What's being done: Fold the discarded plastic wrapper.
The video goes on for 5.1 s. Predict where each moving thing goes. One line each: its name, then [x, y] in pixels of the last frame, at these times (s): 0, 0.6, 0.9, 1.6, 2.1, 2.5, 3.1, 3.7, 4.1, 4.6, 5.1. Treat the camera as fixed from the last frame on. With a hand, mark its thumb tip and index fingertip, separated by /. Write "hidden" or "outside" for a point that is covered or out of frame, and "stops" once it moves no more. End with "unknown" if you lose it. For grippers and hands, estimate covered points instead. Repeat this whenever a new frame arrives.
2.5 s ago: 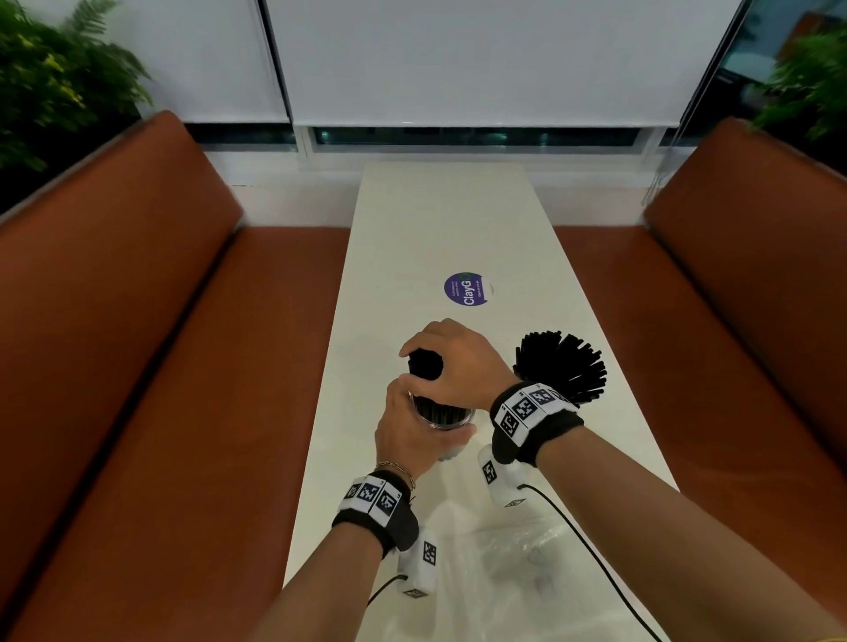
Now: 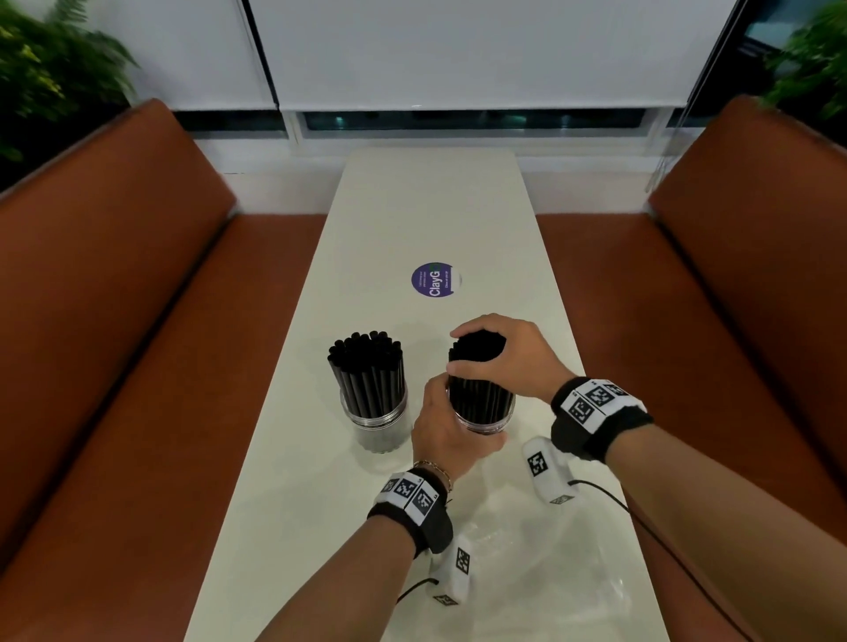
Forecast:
clear plastic wrapper: [543, 569] [543, 569] [543, 569] [543, 569] [543, 569] [543, 569] outside outside outside outside outside
left hand: [505, 419]/[465, 373] [508, 435]/[453, 377] [507, 434]/[454, 378] [476, 482]/[420, 415] [433, 584]/[394, 502] [448, 590]/[447, 512] [506, 557]/[478, 564] [489, 607]/[502, 577] [467, 550]/[498, 591] [476, 624]/[476, 594] [450, 620]/[463, 613]
right hand: [452, 369]/[455, 339] [446, 393]/[446, 323] [446, 388]/[454, 313] [537, 405]/[577, 345] [566, 507]/[623, 486] [567, 556]/[629, 525] [576, 538]/[603, 513] outside/[548, 600] outside [604, 582]/[544, 570] [537, 638]/[515, 613]

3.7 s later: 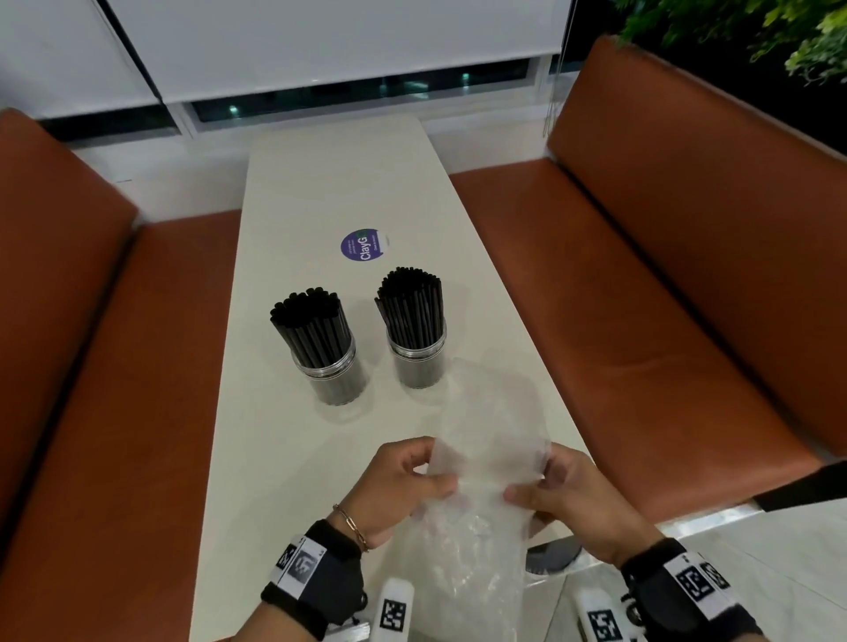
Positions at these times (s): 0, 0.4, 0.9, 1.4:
clear plastic wrapper: [482, 496] [461, 584] [424, 584] [399, 597]
left hand: [454, 483]/[461, 459] [427, 444]/[461, 472] [445, 495]/[441, 475] [424, 498]/[432, 489]
right hand: [506, 493]/[498, 461] [554, 497]/[500, 486] [531, 426]/[488, 437] [492, 488]/[472, 475]

